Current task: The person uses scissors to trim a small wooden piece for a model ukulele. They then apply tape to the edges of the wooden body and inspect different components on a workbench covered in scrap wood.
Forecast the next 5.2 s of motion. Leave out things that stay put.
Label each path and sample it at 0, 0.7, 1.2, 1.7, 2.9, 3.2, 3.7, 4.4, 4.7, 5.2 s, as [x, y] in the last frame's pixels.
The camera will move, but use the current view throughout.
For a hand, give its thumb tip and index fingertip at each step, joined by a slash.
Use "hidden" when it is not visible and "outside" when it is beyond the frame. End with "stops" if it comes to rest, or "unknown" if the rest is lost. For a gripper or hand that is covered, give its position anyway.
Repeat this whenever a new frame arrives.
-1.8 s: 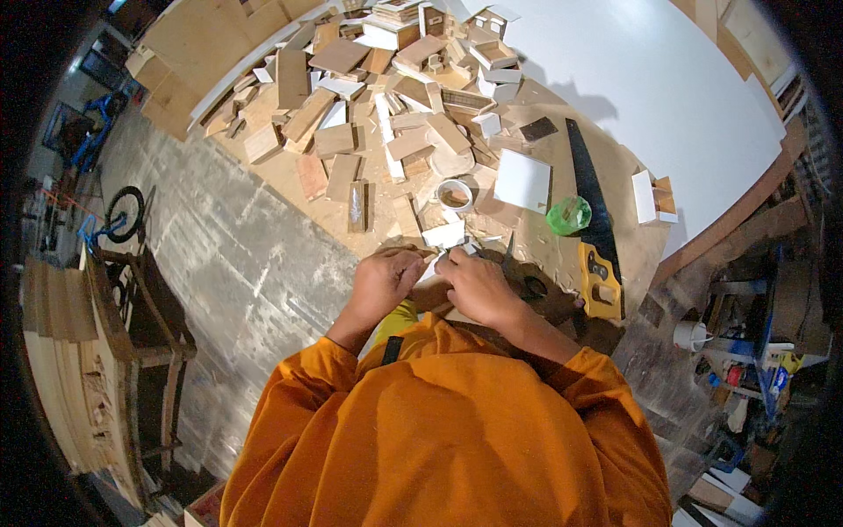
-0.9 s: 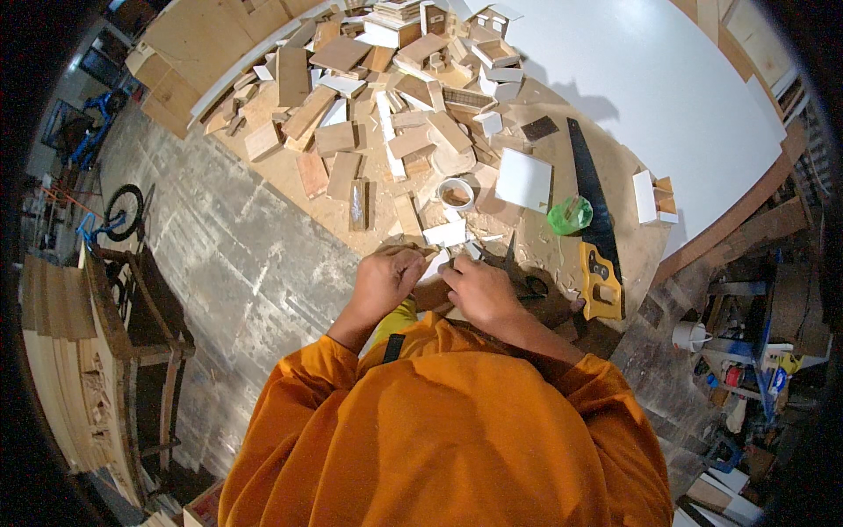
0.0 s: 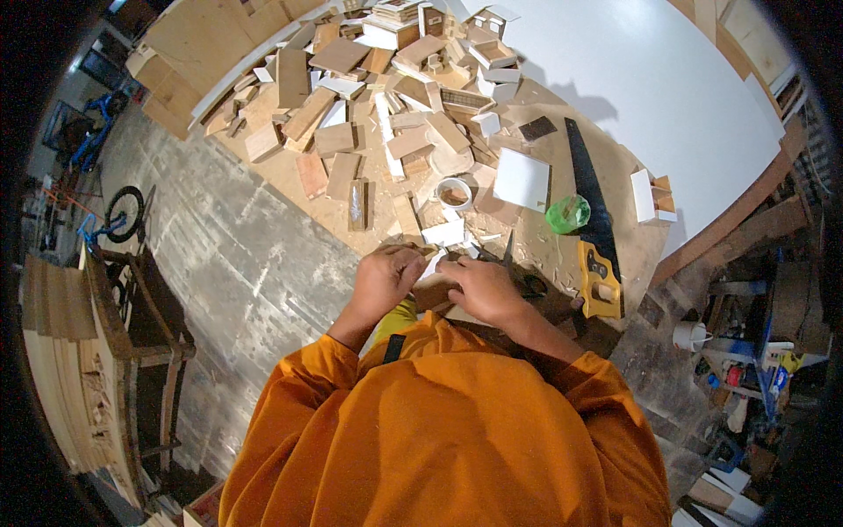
left hand: [421, 261]/[419, 257] [420, 261]/[417, 257] [418, 257]/[416, 255] [423, 264]/[420, 257] [414, 272]/[423, 262] [412, 276]/[422, 263] [412, 277]/[421, 262] [407, 273]/[421, 260] [402, 270]/[422, 259] [417, 285]/[422, 260]
right hand: [454, 294]/[446, 269] [449, 291]/[448, 262] [452, 295]/[455, 266] [454, 287]/[451, 273] [451, 278]/[453, 271] [450, 278]/[452, 271] [455, 274]/[458, 270] [451, 299]/[443, 283] [451, 306]/[438, 290] [453, 311]/[437, 290]

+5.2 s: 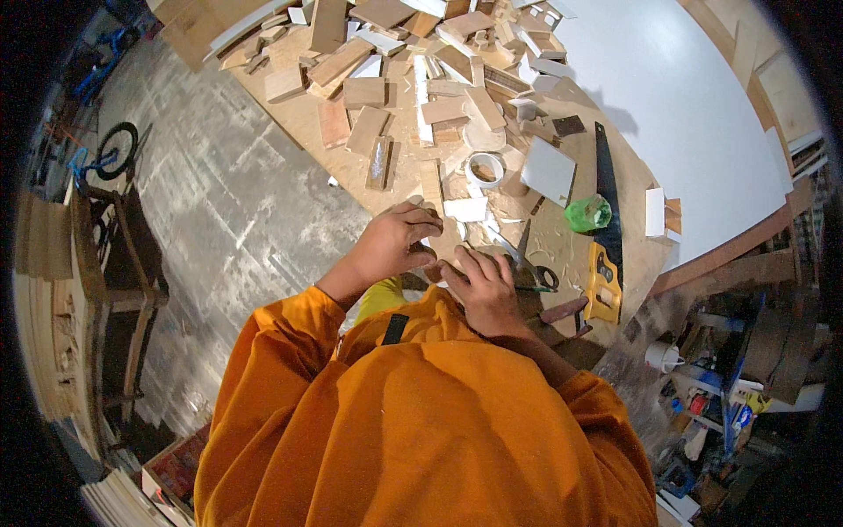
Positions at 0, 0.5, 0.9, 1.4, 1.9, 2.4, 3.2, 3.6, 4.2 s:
wooden model ukulele cutout: [444, 237] [444, 236] [443, 237] [442, 239] [442, 234] [438, 213] [484, 191] [486, 179] [465, 189]
left hand: [428, 258]/[438, 233] [428, 259]/[435, 233] [425, 256]/[435, 233] [417, 262]/[437, 233] [421, 265]/[433, 224] [430, 271]/[442, 263] [465, 239]/[476, 223] [465, 227]/[479, 208] [403, 170]/[501, 181]
right hand: [460, 290]/[447, 266] [457, 290]/[446, 268] [457, 291]/[445, 269] [459, 285]/[447, 269] [472, 263]/[477, 249] [471, 256]/[476, 239] [504, 242]/[500, 240] [499, 262]/[501, 219] [502, 265]/[523, 213]

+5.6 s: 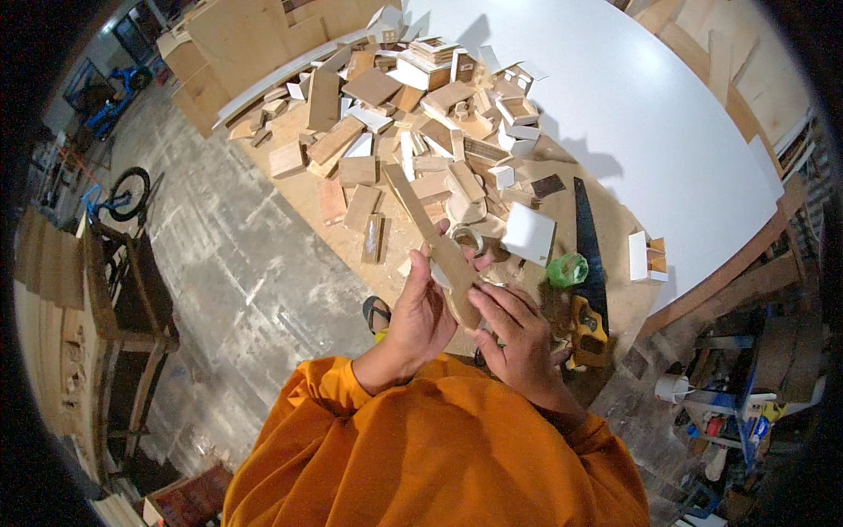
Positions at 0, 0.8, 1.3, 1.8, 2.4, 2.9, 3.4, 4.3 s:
wooden model ukulele cutout: [440, 253] [448, 253] [450, 253] [453, 254] [456, 257] [456, 257] [452, 267] [456, 275]
left hand: [407, 251]/[447, 224] [452, 271]/[463, 250] [455, 267]/[469, 248] [458, 268]/[468, 249] [462, 273]/[474, 254] [462, 272]/[474, 253] [444, 278]/[465, 231] [436, 274]/[483, 244]
right hand: [480, 324]/[481, 291] [504, 291]/[486, 296] [501, 295]/[485, 299] [504, 296]/[486, 293] [503, 294]/[487, 296] [502, 296]/[488, 295] [504, 311]/[493, 299] [471, 320]/[513, 250]

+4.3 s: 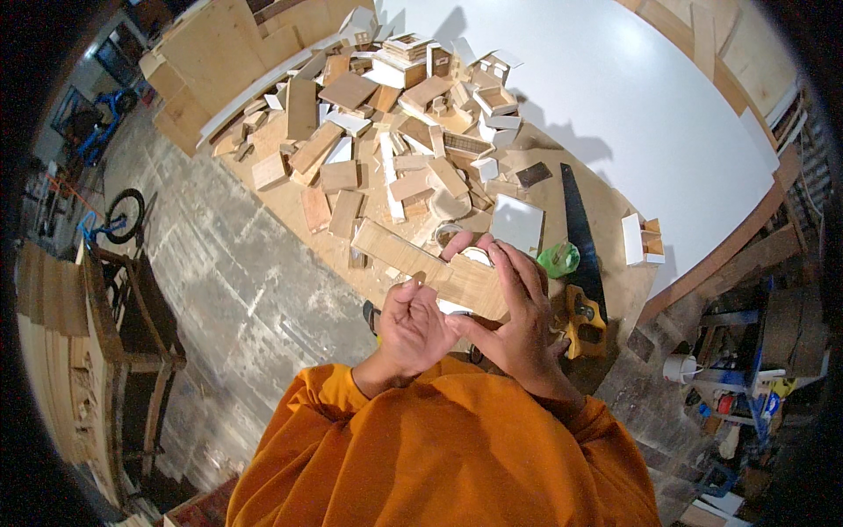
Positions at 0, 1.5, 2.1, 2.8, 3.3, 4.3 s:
left hand: [416, 275]/[466, 240] [441, 260]/[468, 230] [433, 265]/[465, 228] [428, 260]/[450, 224] [439, 270]/[461, 236] [438, 269]/[458, 232]
right hand: [458, 319]/[495, 245] [499, 286]/[506, 241] [543, 300]/[524, 240] [491, 291]/[478, 288] [497, 285]/[499, 282] [495, 285]/[498, 286]

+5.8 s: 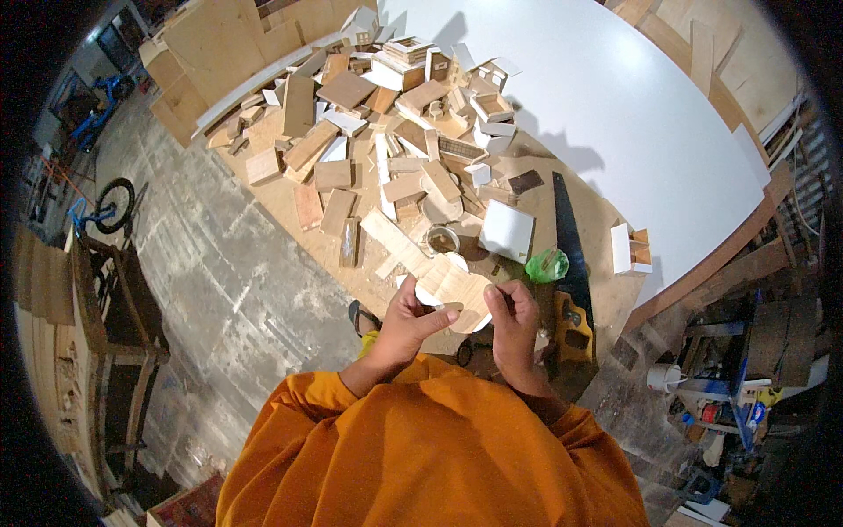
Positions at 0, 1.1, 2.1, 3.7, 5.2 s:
wooden model ukulele cutout: [432, 273] [424, 273] [433, 284] [432, 300] [438, 266]
left hand: [451, 305]/[445, 276] [434, 309]/[445, 291] [429, 310]/[445, 295] [429, 296]/[437, 284] [434, 313]/[439, 304]
right hand: [487, 290]/[487, 296] [475, 326]/[466, 323] [475, 312]/[474, 294] [467, 312]/[465, 298] [464, 305]/[457, 303]

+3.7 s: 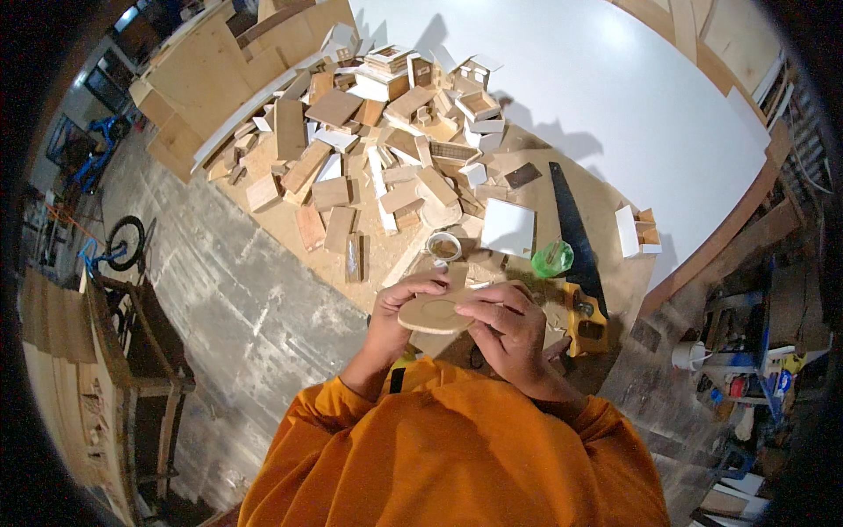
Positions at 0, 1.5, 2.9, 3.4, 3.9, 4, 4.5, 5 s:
wooden model ukulele cutout: [437, 307] [443, 272] [470, 309] [472, 308] [493, 315] [495, 315] [469, 301] [460, 303]
left hand: [435, 303]/[441, 291] [444, 319]/[449, 310] [450, 338]/[452, 307] [453, 334]/[453, 304] [469, 355]/[480, 322] [477, 336]/[476, 287] [468, 309]/[469, 299] [467, 320]/[469, 305]
right hand: [472, 316]/[467, 302] [473, 308]/[466, 307] [472, 322]/[471, 314] [474, 320]/[474, 310] [491, 325]/[481, 313] [494, 330]/[476, 325] [493, 294]/[472, 290] [478, 307]/[478, 300]

